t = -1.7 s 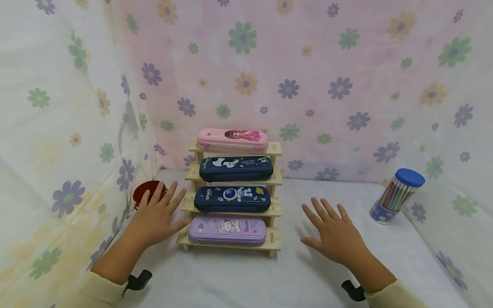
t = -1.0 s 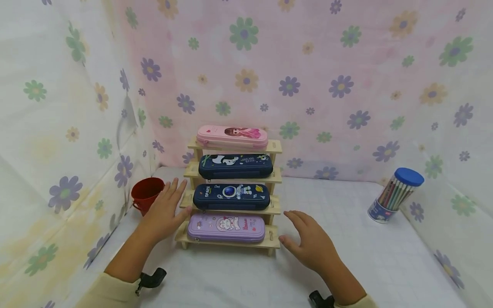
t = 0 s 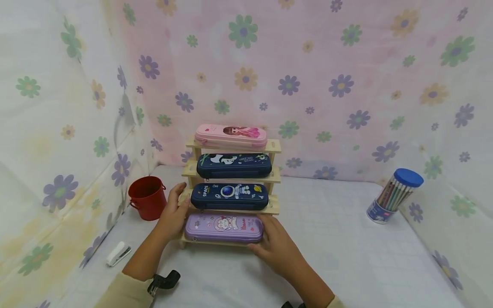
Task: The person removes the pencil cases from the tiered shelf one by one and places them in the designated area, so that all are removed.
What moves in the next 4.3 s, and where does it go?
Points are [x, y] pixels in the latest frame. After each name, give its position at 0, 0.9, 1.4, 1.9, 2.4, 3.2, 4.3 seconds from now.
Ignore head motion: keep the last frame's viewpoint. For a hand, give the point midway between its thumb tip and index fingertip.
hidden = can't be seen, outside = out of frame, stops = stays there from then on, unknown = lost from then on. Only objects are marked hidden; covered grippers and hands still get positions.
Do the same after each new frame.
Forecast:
purple cartoon pencil case: [224, 228] [223, 230] [224, 231] [228, 232] [233, 236] [253, 240] [293, 244]
right hand: [256, 229] [253, 231] [254, 234] [258, 235] [263, 236] [285, 238] [325, 244]

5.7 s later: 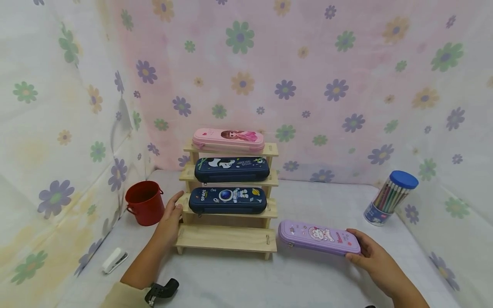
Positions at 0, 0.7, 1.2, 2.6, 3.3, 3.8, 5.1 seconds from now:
purple cartoon pencil case: [319, 238] [317, 225] [313, 216] [311, 206] stops
right hand: [351, 242] [346, 226] [342, 216] [340, 207] [299, 196] [269, 200] [259, 201]

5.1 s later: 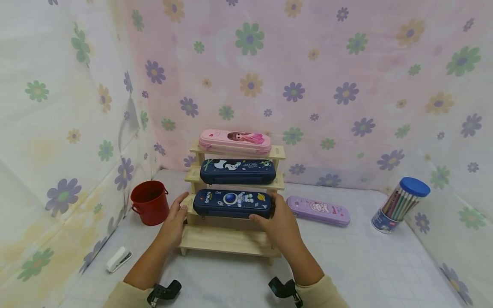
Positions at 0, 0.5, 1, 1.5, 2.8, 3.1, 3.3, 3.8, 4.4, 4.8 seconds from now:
navy astronaut pencil case: [233, 203] [235, 205] [237, 207] [243, 209] [282, 218] [293, 219] [302, 218] [322, 218] [325, 223] [322, 228]
right hand: [264, 204] [264, 205] [268, 209] [273, 213] [315, 222] [327, 223] [336, 223] [355, 226] [358, 229] [354, 233]

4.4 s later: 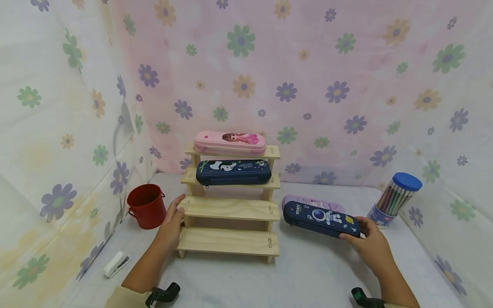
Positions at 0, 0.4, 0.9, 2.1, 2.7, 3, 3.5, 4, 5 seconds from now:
right hand: [354, 225] [350, 229] [350, 228] [326, 204] [279, 182] [271, 173] [265, 172] [259, 174] [262, 177]

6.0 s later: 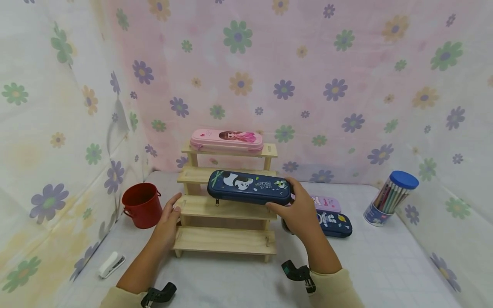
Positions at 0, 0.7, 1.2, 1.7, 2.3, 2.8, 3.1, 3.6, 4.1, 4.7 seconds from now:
navy panda pencil case: [250, 187] [275, 198] [297, 210] [316, 221] [323, 239] [322, 244] stops
right hand: [279, 190] [307, 200] [329, 213] [346, 225] [354, 242] [352, 246] stops

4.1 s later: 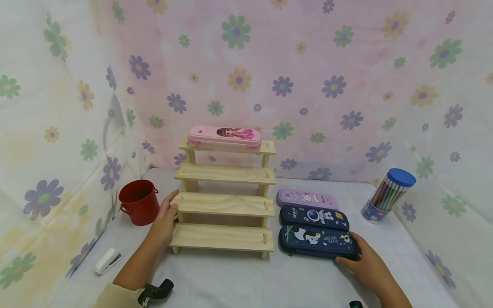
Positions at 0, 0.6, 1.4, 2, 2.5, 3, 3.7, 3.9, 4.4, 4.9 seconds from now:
navy panda pencil case: [318, 241] [318, 242] [305, 237] stops
pink princess pencil case: [224, 137] [224, 137] [224, 137] [224, 137] [224, 137] [224, 138] [224, 138] [226, 140] [236, 147] [249, 165]
right hand: [347, 245] [348, 243] [318, 196] [280, 150] [253, 134] [235, 136] [236, 141] [239, 143] [249, 152] [265, 170]

